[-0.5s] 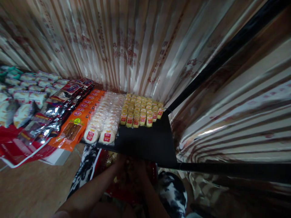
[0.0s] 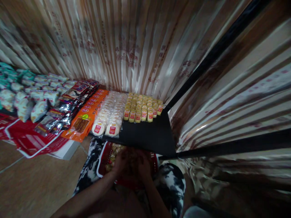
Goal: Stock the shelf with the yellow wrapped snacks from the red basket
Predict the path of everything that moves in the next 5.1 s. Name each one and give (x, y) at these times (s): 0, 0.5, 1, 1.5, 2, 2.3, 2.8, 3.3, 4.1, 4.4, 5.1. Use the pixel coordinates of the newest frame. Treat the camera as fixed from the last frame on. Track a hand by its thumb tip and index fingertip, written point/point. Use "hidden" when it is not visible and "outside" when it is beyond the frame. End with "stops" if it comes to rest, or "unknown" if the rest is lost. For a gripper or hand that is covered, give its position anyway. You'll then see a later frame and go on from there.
yellow wrapped snack with red label: hidden (135, 157) (148, 155) (153, 146) (156, 139) (160, 133) (166, 121) (169, 111) (168, 109) stops
left hand: (129, 157)/(128, 151) (128, 160)/(132, 154) (143, 158)/(142, 153) (143, 145)/(147, 149) (156, 137)/(153, 139) (161, 128)/(157, 132) (161, 121)/(163, 120) (160, 124)/(164, 122) (158, 126)/(162, 123) (157, 127)/(162, 124) (159, 127)/(165, 125)
right hand: (140, 158)/(137, 152) (145, 163)/(143, 156) (155, 155)/(153, 146) (159, 146)/(157, 142) (161, 144)/(159, 140) (160, 140)/(162, 134) (164, 125)/(168, 123) (168, 115)/(172, 114) (166, 112)/(170, 109) (166, 112)/(167, 109) (166, 114)/(167, 108)

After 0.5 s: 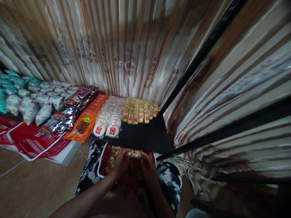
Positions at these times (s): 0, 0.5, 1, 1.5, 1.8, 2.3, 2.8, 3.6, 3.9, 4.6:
yellow wrapped snack with red label: (134, 154) (146, 151) (149, 143) (152, 137) (155, 132) (161, 122) (163, 113) (162, 111) stops
left hand: (127, 157)/(131, 152) (141, 153)/(140, 150) (141, 142)/(145, 146) (152, 135)/(150, 137) (156, 127)/(153, 131) (157, 121)/(158, 120) (156, 125)/(159, 123) (154, 126)/(158, 124) (154, 127)/(158, 124) (155, 127)/(160, 125)
right hand: (143, 160)/(141, 154) (151, 151)/(150, 143) (155, 142)/(153, 140) (157, 142)/(155, 138) (156, 138)/(158, 133) (160, 126)/(163, 123) (162, 116)/(167, 115) (161, 114)/(164, 111) (161, 114)/(162, 111) (161, 115)/(162, 111)

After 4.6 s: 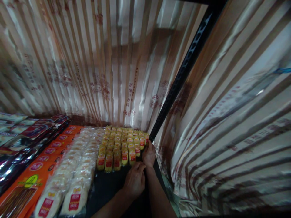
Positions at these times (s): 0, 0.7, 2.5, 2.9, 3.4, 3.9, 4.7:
left hand: (141, 174)/(149, 169) (141, 178)/(148, 172) outside outside unknown

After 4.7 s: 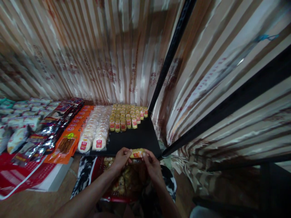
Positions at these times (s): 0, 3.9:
yellow wrapped snack with red label: (137, 154) (148, 114)
right hand: (144, 153)/(142, 150) (148, 123)/(148, 118)

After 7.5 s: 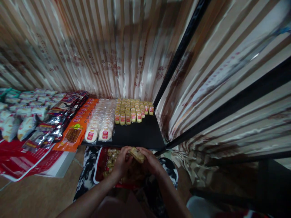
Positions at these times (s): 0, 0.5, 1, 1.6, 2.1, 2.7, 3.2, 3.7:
yellow wrapped snack with red label: (137, 155) (138, 144) (140, 141) (142, 137) (150, 126) (151, 114) (149, 113) (148, 113)
left hand: (129, 157)/(132, 150) (134, 150)/(135, 147) (137, 143)/(137, 143) (140, 134)/(141, 135) (147, 120)/(148, 117) (149, 121)/(151, 118) (148, 122)/(150, 120) (147, 123)/(150, 121)
right hand: (140, 150)/(136, 149) (147, 144)/(141, 146) (148, 143)/(149, 137) (146, 141)/(143, 132) (149, 127)/(151, 124) (150, 115)/(152, 115) (150, 117)/(150, 114) (150, 119)/(148, 114)

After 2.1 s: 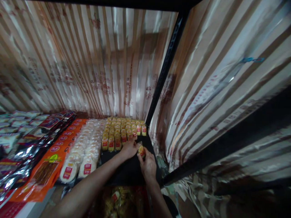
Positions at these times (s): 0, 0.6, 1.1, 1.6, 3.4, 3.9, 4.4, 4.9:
yellow wrapped snack with red label: (141, 151) (142, 135) (140, 134) stops
left hand: (137, 145)/(138, 141) (140, 145)/(142, 141) (139, 146)/(141, 143) (138, 148)/(141, 144) (121, 197)/(124, 189) (120, 195)/(123, 185) (112, 208)/(114, 197) (102, 213)/(104, 203)
right hand: (140, 154)/(143, 148) (142, 137)/(144, 137) (142, 139)/(142, 135) (141, 142)/(139, 135) unknown

